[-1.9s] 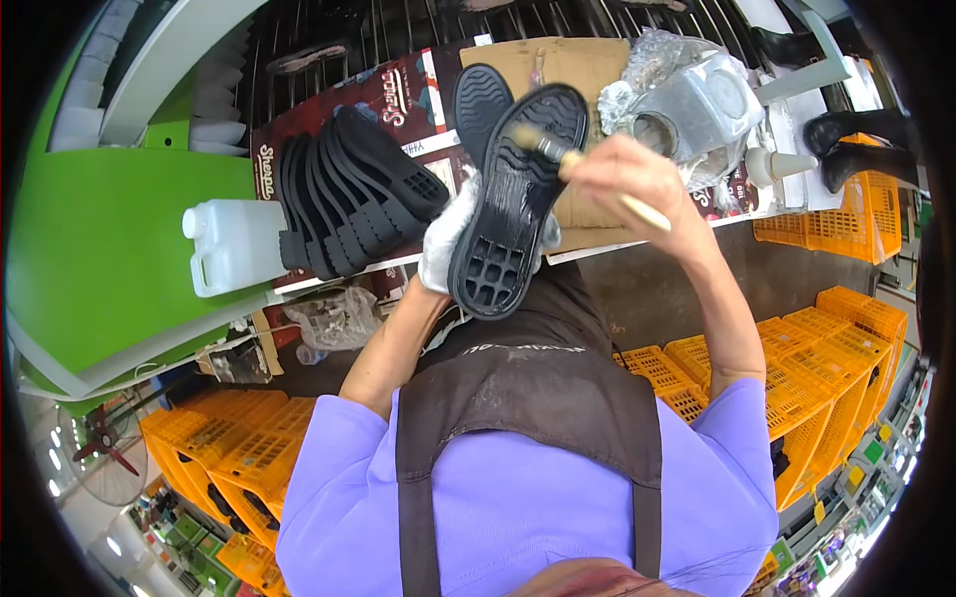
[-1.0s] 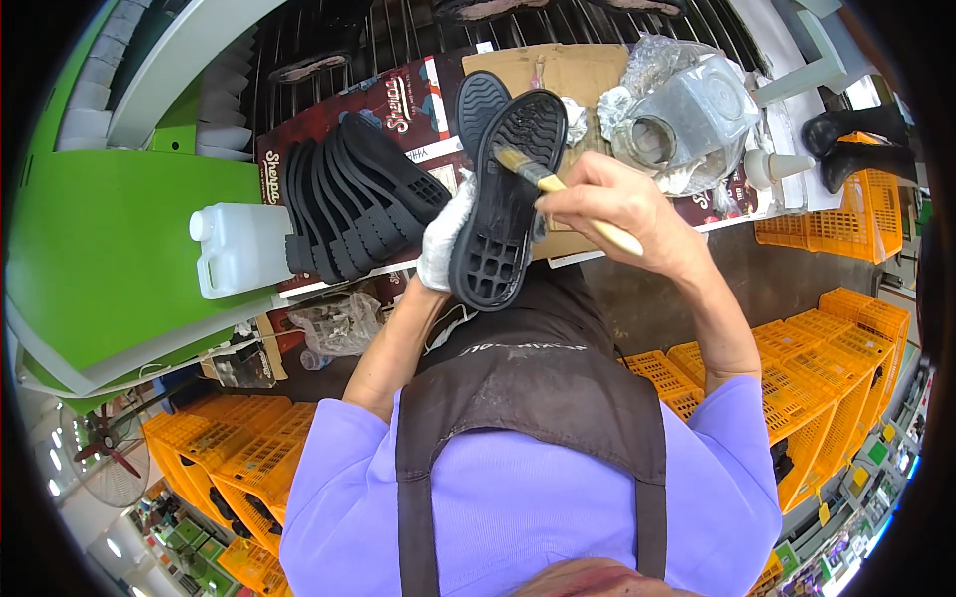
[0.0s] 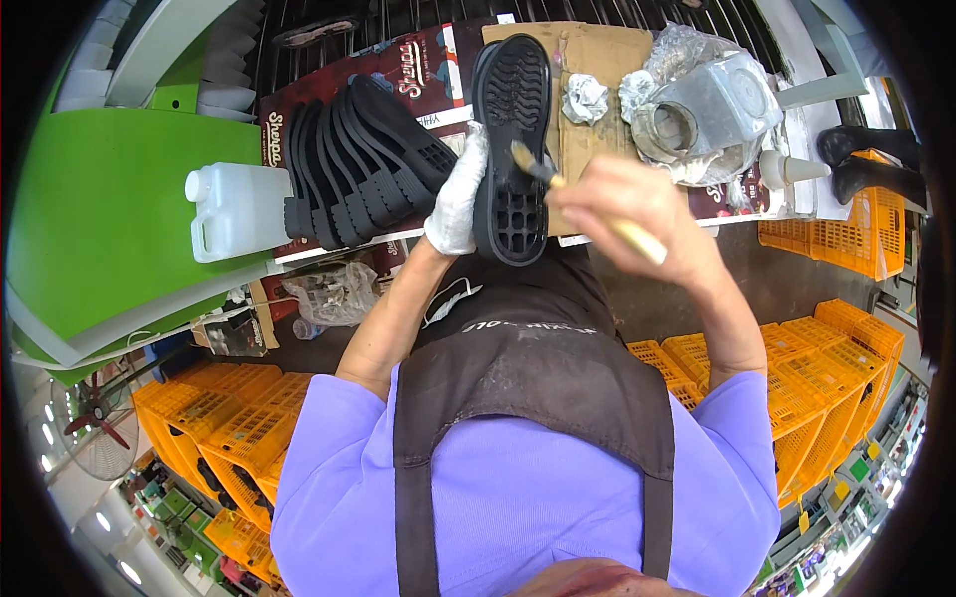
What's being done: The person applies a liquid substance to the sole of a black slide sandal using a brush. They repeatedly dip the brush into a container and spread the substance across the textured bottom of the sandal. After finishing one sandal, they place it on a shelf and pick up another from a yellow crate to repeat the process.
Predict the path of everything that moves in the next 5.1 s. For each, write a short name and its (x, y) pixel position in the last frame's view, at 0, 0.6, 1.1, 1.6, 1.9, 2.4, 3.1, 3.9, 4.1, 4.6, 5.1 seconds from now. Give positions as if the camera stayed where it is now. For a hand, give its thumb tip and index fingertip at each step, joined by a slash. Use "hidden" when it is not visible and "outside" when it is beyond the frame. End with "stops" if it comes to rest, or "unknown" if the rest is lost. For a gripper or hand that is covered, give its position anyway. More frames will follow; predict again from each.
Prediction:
wooden-handled brush: (580, 201) (604, 102) (568, 254) (697, 166) (723, 180) (688, 187) (701, 145) (716, 170) (699, 171) (731, 172) (695, 192)
black rubber sole: (515, 149) (527, 156) (512, 149) (494, 171) hidden hidden hidden hidden hidden hidden hidden
black rubber sole: (481, 82) (481, 82) (481, 82) (481, 82) (481, 82) (481, 82) (510, 110) (539, 118) (547, 113) (514, 95) (534, 135)
left hand: (465, 135)/(525, 140) (487, 143)/(547, 148) (467, 127)/(527, 127) (437, 160)/(505, 154) unknown
right hand: (571, 217)/(565, 198) (587, 101)/(586, 95) (577, 283)/(553, 270) (725, 187)/(705, 168) (740, 199)/(730, 181) (698, 200)/(684, 180) (688, 138)/(691, 134) (708, 162)/(707, 158) (698, 179)/(690, 162) (731, 176)/(727, 164) (676, 213)/(700, 184)

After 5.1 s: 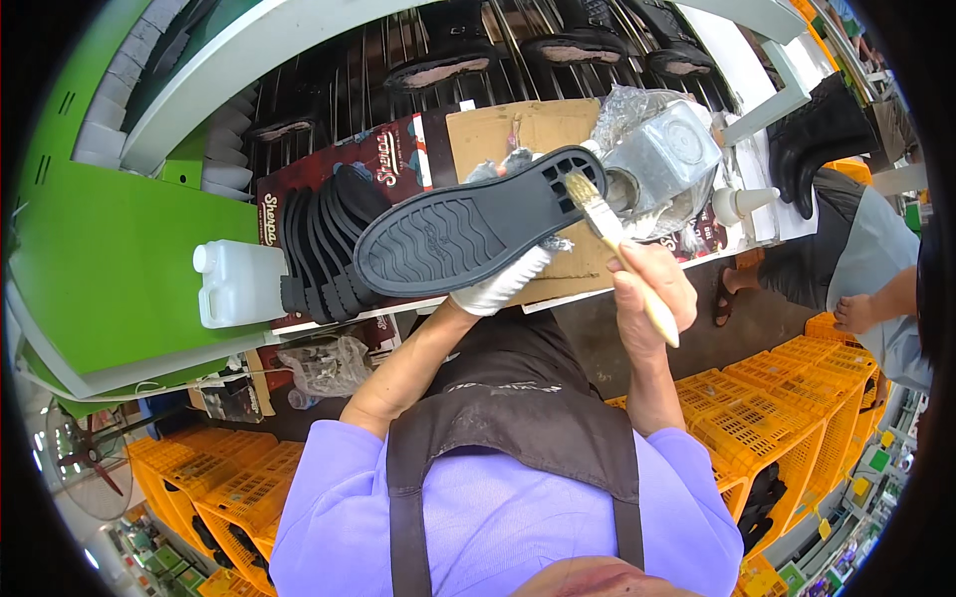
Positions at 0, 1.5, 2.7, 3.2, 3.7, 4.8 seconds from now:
wooden-handled brush: (620, 251) (537, 279) (508, 298) (532, 266) (560, 207) (541, 243)
black rubber sole: (478, 224) (499, 237) (531, 248) (530, 277) (533, 275) (496, 257)
left hand: (558, 245)/(547, 182) (541, 233)/(538, 193) (562, 309)/(566, 296) (565, 341)/(582, 308) (530, 342)/(549, 307) (439, 250)/(506, 256)
right hand: (605, 273)/(624, 243) (515, 300)/(532, 266) (494, 320)/(494, 286) (526, 289)/(522, 271) (553, 221)/(551, 201) (536, 256)/(529, 240)

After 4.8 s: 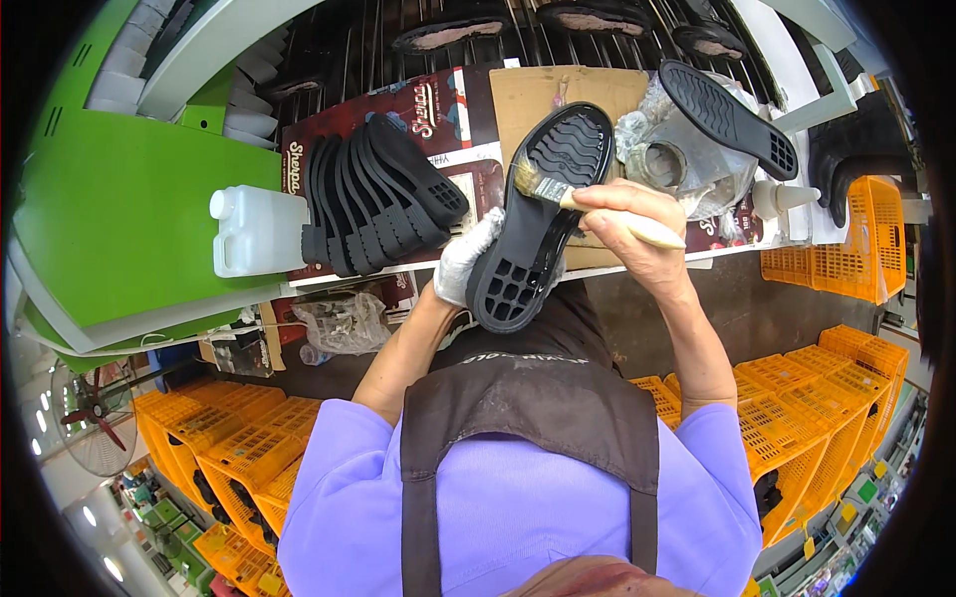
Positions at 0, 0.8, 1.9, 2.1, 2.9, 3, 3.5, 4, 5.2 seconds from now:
wooden-handled brush: (592, 206) (569, 253) (560, 279) (557, 278) (602, 274) (614, 269) (635, 245) (632, 205) (610, 197)
black rubber sole: (539, 218) (518, 186) (538, 251) (542, 257) (546, 274) (544, 272) (541, 230) (537, 247) (521, 215)
left hand: (479, 205)/(548, 218) (471, 168)/(529, 159) (525, 228)/(560, 239) (537, 265)/(564, 251) (531, 231)/(559, 251) (533, 219)/(555, 271) (497, 201)/(559, 231) (493, 218)/(539, 223) (470, 202)/(543, 210)
right hand: (586, 219)/(580, 202) (555, 267)/(552, 245) (580, 304)/(551, 279) (582, 304)/(550, 282) (629, 288)/(605, 283) (637, 285)/(614, 280) (644, 281)/(634, 262) (631, 226)/(622, 207) (599, 213)/(597, 193)

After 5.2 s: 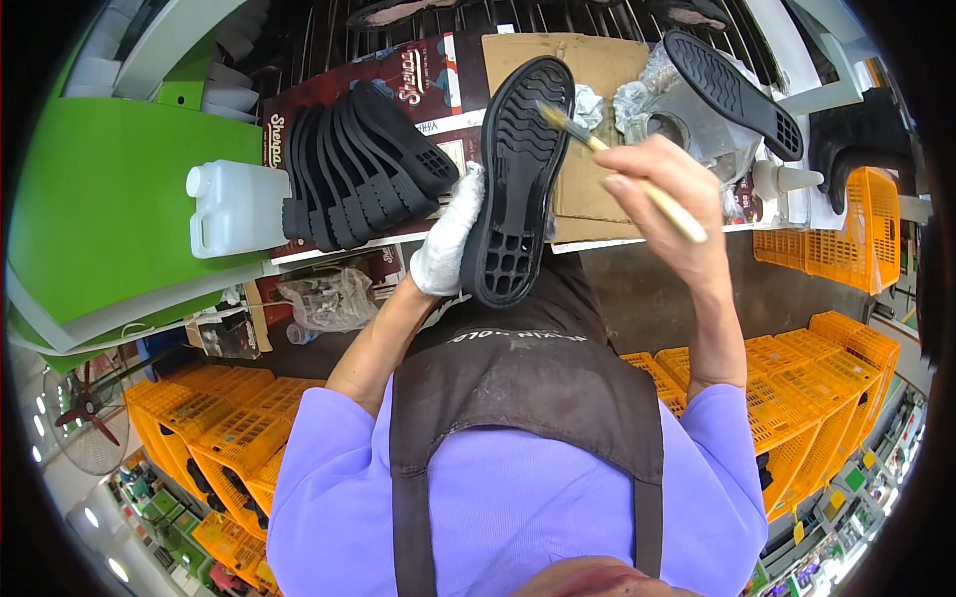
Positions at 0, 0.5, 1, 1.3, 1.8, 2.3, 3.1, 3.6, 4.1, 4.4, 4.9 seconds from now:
wooden-handled brush: (615, 164) (597, 164) (612, 156) (547, 260) (603, 112) (542, 269) (524, 290) (596, 114) (555, 202) (597, 139) (541, 217)
black rubber sole: (517, 182) (519, 204) (509, 189) (500, 179) (511, 192) (503, 187) (497, 169) (509, 185) (501, 195) (507, 189) (495, 171)
left hand: (461, 168)/(539, 178) (463, 178)/(535, 198) (455, 176)/(519, 184) (458, 164)/(512, 170) (486, 202)/(518, 183) (454, 168)/(511, 169) (444, 150)/(511, 159) (478, 187)/(521, 184) (451, 171)/(514, 179) (454, 159)/(525, 178) (438, 159)/(495, 150)
right hand: (604, 181)/(602, 159) (601, 187)/(586, 171) (610, 168)/(601, 151) (545, 281)/(533, 263) (591, 104)/(586, 114) (566, 294)/(539, 287) (533, 314)/(518, 297) (583, 107)/(576, 120) (573, 230)/(546, 218) (592, 154)/(581, 132) (542, 216)/(523, 208)

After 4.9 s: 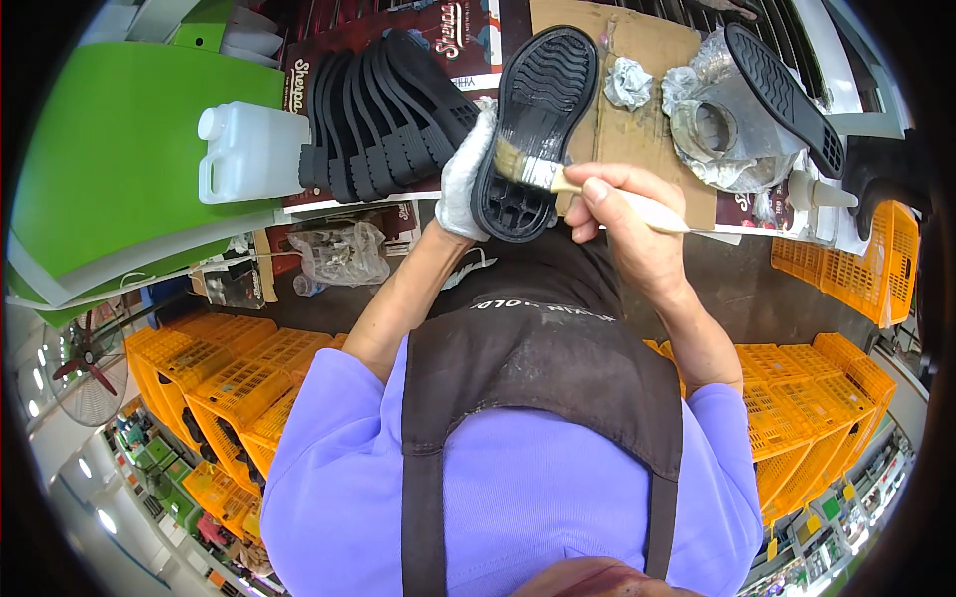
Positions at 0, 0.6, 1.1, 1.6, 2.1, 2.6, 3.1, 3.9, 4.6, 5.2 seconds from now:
wooden-handled brush: (586, 188) (572, 225) (618, 197) (739, 170) (723, 217) (859, 169) (856, 158) (749, 152) (744, 164) (751, 163)
black rubber sole: (533, 134) (568, 172) (551, 196) (500, 128) hidden hidden hidden hidden hidden hidden
black rubber sole: (786, 99) (786, 99) (786, 99) (786, 99) (786, 99) (791, 102) (780, 93) (547, 139) (576, 147) (586, 151)
left hand: (476, 114)/(538, 112) (521, 126)/(566, 153) (526, 144)/(573, 195) (423, 131)/(517, 126) unknown
right hand: (588, 187)/(567, 176) (571, 219)/(555, 223) (626, 219)/(609, 209) (764, 188)/(741, 165) (743, 226)/(725, 210) (818, 165)/(846, 158) (807, 175)/(840, 164) (752, 138)/(740, 146) (738, 153)/(738, 152) (743, 166)/(746, 153)

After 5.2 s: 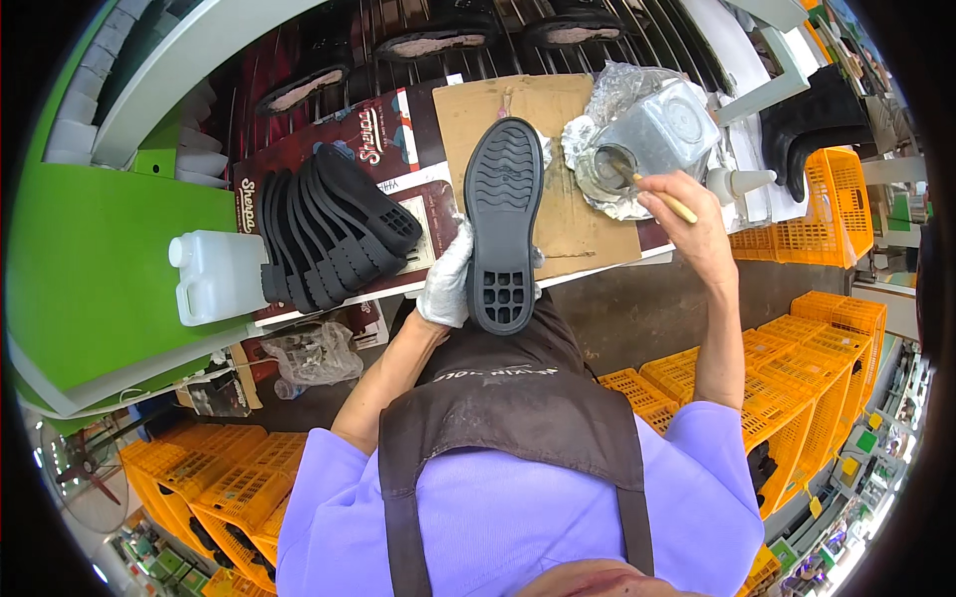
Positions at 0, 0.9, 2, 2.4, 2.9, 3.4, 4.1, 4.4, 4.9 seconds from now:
wooden-handled brush: (651, 190) (656, 199) (584, 235) (554, 249) (523, 263) (503, 278) (509, 274) (532, 246) (569, 187)
black rubber sole: (503, 225) (441, 190) (470, 216) (476, 219) (482, 219) (503, 222) (526, 231) (527, 250) (530, 244)
left hand: (455, 220)/(517, 223) (510, 213)/(463, 144) (555, 216)/(538, 158) (550, 225)/(537, 174) (552, 255)/(547, 216) (549, 276)/(551, 248) (545, 298)/(548, 278) (550, 314)/(567, 292) (531, 312)/(549, 278)
right hand: (644, 196)/(645, 182) (665, 194)/(653, 189) (552, 267)/(579, 222) (525, 285)/(550, 235) (495, 305)/(517, 251) (476, 321)/(495, 267) (490, 319)/(497, 261) (516, 284)/(522, 235) (556, 209)/(560, 178)

